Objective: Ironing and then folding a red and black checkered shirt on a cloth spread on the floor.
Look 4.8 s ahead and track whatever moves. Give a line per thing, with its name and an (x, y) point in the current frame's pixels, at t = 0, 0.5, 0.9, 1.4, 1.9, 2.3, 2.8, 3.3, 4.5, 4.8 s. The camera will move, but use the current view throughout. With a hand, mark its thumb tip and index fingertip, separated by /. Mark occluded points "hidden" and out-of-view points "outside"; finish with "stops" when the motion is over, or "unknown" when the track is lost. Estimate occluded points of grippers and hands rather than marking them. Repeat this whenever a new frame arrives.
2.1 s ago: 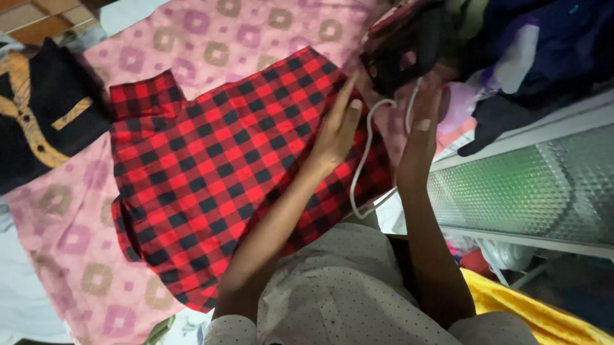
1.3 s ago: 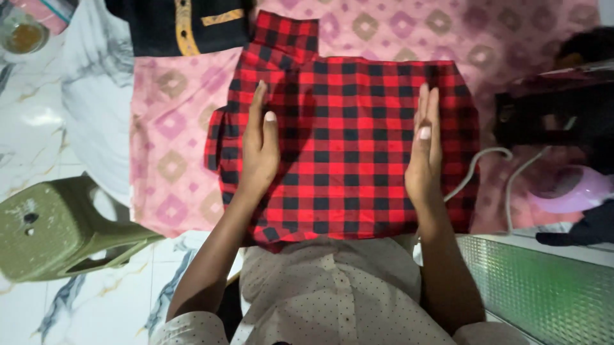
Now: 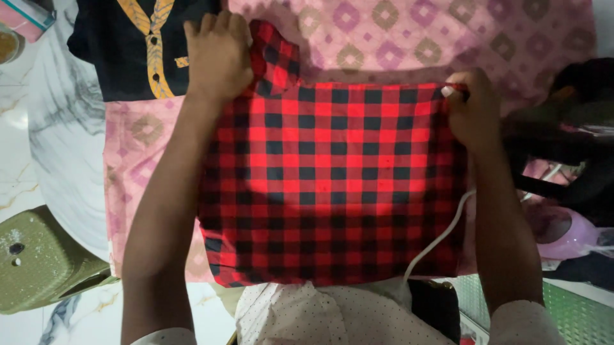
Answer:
red and black checkered shirt: (334, 172) (333, 121) (339, 119) (344, 119) (344, 119) (344, 119) (344, 119) (343, 116) (344, 89) (341, 85)
right hand: (445, 92)/(452, 88) (456, 28)/(460, 1) (422, 108)/(432, 80) (435, 108)/(447, 80) (388, 134)/(399, 100) (434, 163)/(437, 133) (448, 197)/(441, 172) (465, 180)/(462, 167) (453, 118)/(454, 106) (438, 118)/(448, 102)

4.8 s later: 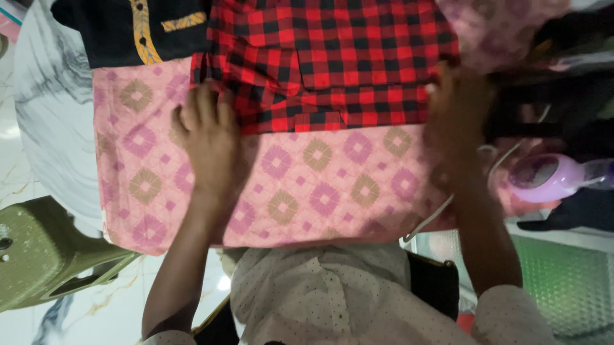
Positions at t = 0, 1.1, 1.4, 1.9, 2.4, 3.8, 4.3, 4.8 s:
left hand: (255, 121)/(230, 87) (327, 119)/(323, 83) (331, 125)/(323, 92) (258, 128)/(237, 97) (219, 91)/(195, 63) (263, 116)/(251, 83) (252, 120)/(235, 91) (251, 124)/(234, 97)
right hand: (425, 89)/(434, 72) (364, 121)/(364, 89) (364, 123)/(364, 93) (414, 105)/(426, 75) (306, 76)/(306, 48) (275, 117)/(269, 84) (356, 109)/(356, 79) (416, 105)/(427, 78)

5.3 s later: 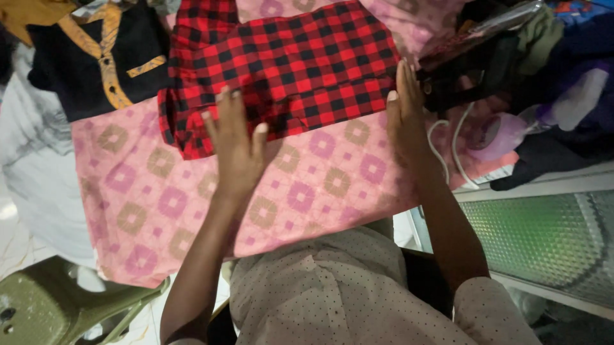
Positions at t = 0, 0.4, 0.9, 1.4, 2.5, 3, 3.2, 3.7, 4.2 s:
black and silver corded iron: (473, 59) (473, 59) (481, 65) (374, 101) (315, 115) (258, 130) (246, 132) (249, 130) (243, 111)
left hand: (263, 125)/(234, 95) (431, 120)/(442, 84) (493, 116)/(489, 81) (384, 86)/(389, 80) (314, 99)/(310, 89) (248, 123)/(251, 111) (238, 128)/(244, 115) (238, 122)/(248, 114) (234, 96)/(247, 93)
right hand: (392, 95)/(401, 65) (503, 109)/(555, 88) (481, 91)/(520, 71) (379, 100)/(372, 75) (313, 117)/(296, 90) (249, 126)/(223, 111) (236, 133)/(208, 117) (243, 129)/(210, 111) (232, 104)/(205, 84)

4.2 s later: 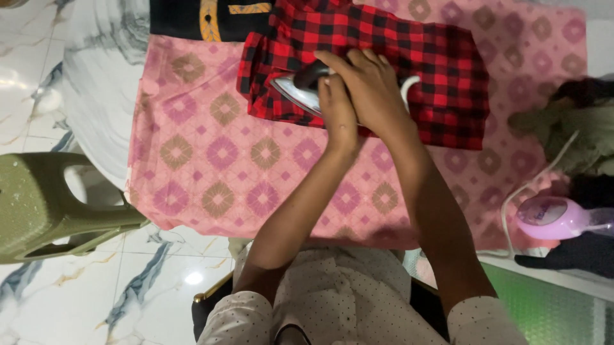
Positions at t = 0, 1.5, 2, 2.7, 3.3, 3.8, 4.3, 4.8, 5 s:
black and silver corded iron: (332, 92) (359, 83) (534, 87) (613, 181) (592, 128) stops
left hand: (334, 74)/(346, 77) (364, 75)/(378, 65) (587, 138)/(566, 117) outside (551, 195)/(588, 148) (347, 82)/(352, 54) (309, 90)/(304, 58) (310, 93)/(303, 61) (300, 108)/(301, 77)
right hand: (336, 82)/(321, 51) (357, 77)/(355, 43) (560, 131)/(577, 113) (564, 209)/(587, 209) (547, 191)/(554, 160) (422, 91)/(420, 60) (358, 109)/(361, 80) (467, 116)/(484, 92) (466, 134)/(474, 107)

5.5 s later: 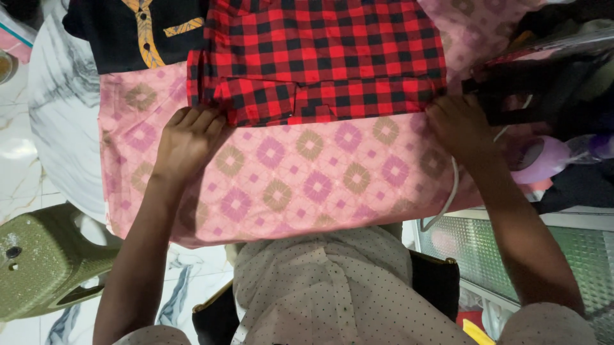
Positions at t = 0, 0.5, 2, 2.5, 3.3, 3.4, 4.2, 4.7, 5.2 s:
red and black checkered shirt: (319, 59) (309, 114) (308, 130) (308, 130) (310, 134) (312, 139) (315, 155) (307, 154) (303, 153)
left hand: (227, 129)/(221, 123) (189, 200)/(194, 189) (287, 124)/(279, 95) (274, 110)/(258, 82) (244, 65)/(234, 32) (244, 53)/(240, 19) (235, 156)/(226, 143) (254, 185)/(245, 163) (228, 142)/(211, 114)
right hand: (431, 123)/(430, 112) (437, 187)/(429, 171) (305, 132)/(305, 103) (348, 101)/(350, 73) (398, 71)/(393, 50) (400, 69)/(395, 56) (428, 124)/(429, 115) (374, 145)/(373, 114) (358, 136)/(357, 103)

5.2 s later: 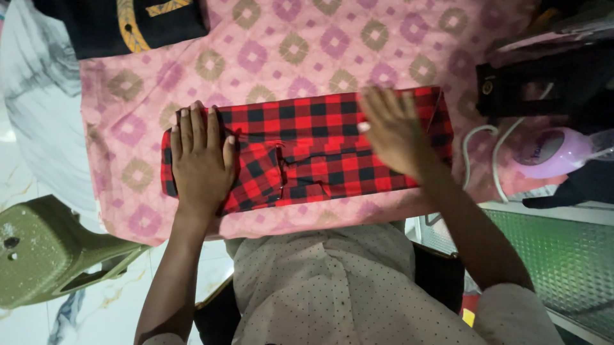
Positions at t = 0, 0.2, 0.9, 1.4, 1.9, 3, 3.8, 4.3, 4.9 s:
red and black checkered shirt: (309, 149) (309, 149) (311, 146) (313, 146) (316, 159) stops
black and silver corded iron: (545, 77) (545, 77) (545, 77) (545, 77) (545, 77) (545, 77) (590, 89) (578, 82) (436, 127)
left hand: (231, 138)/(212, 109) (221, 143)/(204, 115) (204, 197)/(209, 168) (196, 159)/(187, 147) (234, 140)/(218, 110) (246, 143)/(230, 116) (521, 133)/(542, 108) (556, 140)/(562, 113) (501, 124)/(505, 106)
right hand: (364, 130)/(363, 95) (393, 123)/(400, 88) (281, 177)/(273, 169) (270, 131)/(269, 114) (250, 158)/(239, 123) (316, 127)/(309, 99) (551, 111)/(592, 108) (571, 103)/(604, 89) (409, 131)/(419, 109)

